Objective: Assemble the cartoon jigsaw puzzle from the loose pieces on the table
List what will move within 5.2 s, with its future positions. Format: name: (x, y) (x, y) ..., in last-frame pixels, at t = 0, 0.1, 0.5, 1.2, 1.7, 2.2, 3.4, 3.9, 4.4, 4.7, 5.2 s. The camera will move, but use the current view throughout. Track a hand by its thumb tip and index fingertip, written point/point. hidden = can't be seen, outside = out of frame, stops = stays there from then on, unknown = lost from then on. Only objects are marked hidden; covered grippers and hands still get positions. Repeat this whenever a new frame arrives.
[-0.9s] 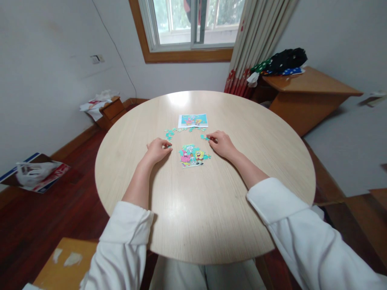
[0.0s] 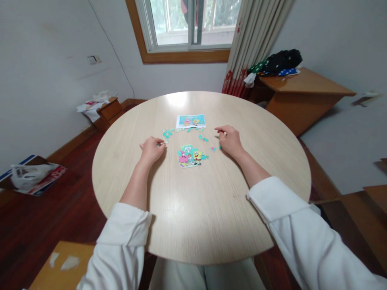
small pale turquoise puzzle piece: (216, 136) (216, 136) (216, 136) (220, 137) (221, 138) (214, 144) (202, 146) (198, 149) stops
small turquoise patterned puzzle piece: hidden hidden (155, 144) (166, 149) (170, 149) (180, 149) (190, 148) (193, 149) stops
left hand: (164, 144)/(164, 144) (162, 142)/(162, 143) (157, 142)/(158, 143) (169, 149)/(168, 151) (171, 150)/(170, 151) (181, 151)/(182, 150) (189, 150)/(191, 147) (193, 150)/(194, 151) (192, 149)/(191, 151) stops
right hand: (221, 133)/(212, 131) (227, 132)/(219, 130) (222, 136)/(218, 134) (219, 138)/(219, 136) (220, 138)/(220, 138) (213, 141)/(211, 143) (199, 147)/(198, 144) (198, 150)/(195, 147) (198, 151)/(195, 146) (198, 150)/(197, 150) (198, 149)/(199, 152)

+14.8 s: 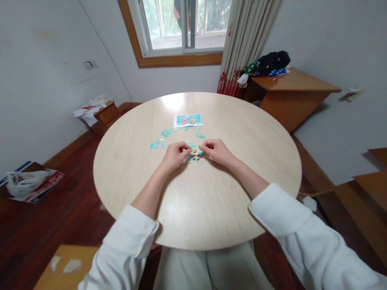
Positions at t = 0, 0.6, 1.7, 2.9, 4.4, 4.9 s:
small turquoise patterned puzzle piece: (192, 150) (185, 145) (193, 150) stops
left hand: (191, 150)/(191, 153) (185, 143)/(180, 151) (196, 150)/(192, 154) (193, 151)/(191, 154) stops

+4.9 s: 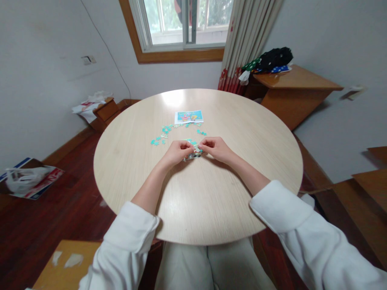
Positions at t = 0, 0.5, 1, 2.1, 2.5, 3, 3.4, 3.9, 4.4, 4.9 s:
small pale turquoise puzzle piece: (198, 148) (200, 147) (203, 149) (202, 151) (202, 151) (202, 152) (202, 153) (201, 153) (202, 155) hidden
small turquoise patterned puzzle piece: (194, 149) (192, 148) (182, 141) hidden hidden hidden hidden hidden hidden hidden
left hand: (195, 150)/(193, 153) (193, 148)/(191, 152) (185, 138)/(181, 147) (181, 130)/(180, 142) (178, 131)/(177, 142) (177, 134)/(177, 142) (176, 135)/(177, 142) (177, 133)/(176, 141) (177, 134)/(176, 142) (176, 142)/(178, 147)
right hand: (197, 147)/(200, 150) (200, 145)/(203, 149) (202, 148)/(206, 154) (202, 151)/(208, 155) (202, 151)/(209, 156) (201, 152)/(209, 156) (200, 152)/(209, 155) (200, 153)/(210, 155) (204, 141)/(213, 147) (189, 155)/(189, 141)

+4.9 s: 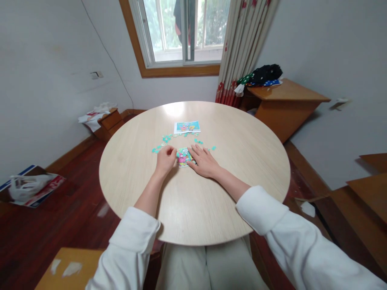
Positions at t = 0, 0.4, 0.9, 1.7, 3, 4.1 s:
partly assembled cartoon puzzle: (187, 157) (187, 158) (188, 164) (188, 170) stops
left hand: (175, 150)/(177, 154) (185, 161)/(187, 157) (185, 165)/(187, 161) (158, 156)/(163, 156) (166, 157)/(167, 157) (167, 158)/(167, 157)
right hand: (187, 162)/(188, 149) (187, 164)/(190, 151) (187, 170)/(190, 157) (204, 158)/(204, 151) (201, 161)/(200, 154) (195, 168)/(190, 168)

